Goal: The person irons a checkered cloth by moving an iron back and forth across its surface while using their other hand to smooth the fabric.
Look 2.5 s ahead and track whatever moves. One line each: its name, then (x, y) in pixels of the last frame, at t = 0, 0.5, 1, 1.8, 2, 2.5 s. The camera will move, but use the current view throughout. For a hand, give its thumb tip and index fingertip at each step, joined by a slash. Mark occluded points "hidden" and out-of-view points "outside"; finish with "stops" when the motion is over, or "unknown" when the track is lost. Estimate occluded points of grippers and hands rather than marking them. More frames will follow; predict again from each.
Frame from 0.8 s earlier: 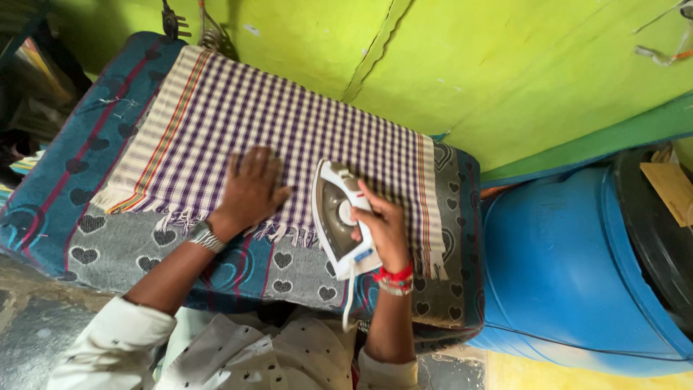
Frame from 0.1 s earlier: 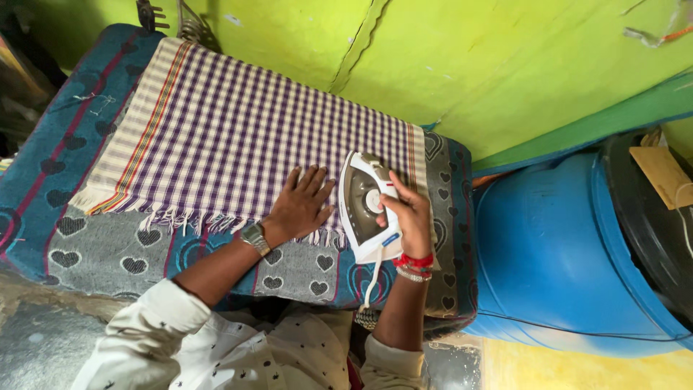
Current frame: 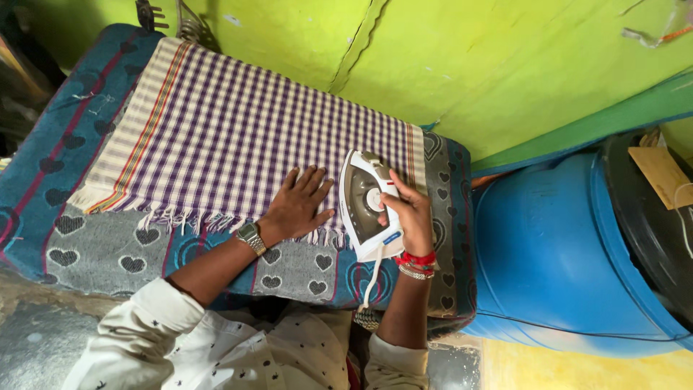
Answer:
white and brown electric iron: (369, 205) (392, 205) (410, 233) (440, 218) (433, 229) (426, 190)
left hand: (331, 211)/(327, 179) (340, 215)/(340, 185) (363, 227)/(366, 197) (399, 173)/(396, 146) (396, 167)/(394, 145) (368, 164)/(367, 138)
right hand: (384, 198)/(390, 172) (405, 197)/(416, 174) (425, 231)/(434, 208) (458, 211)/(465, 193) (449, 228)/(453, 205) (441, 182)/(442, 160)

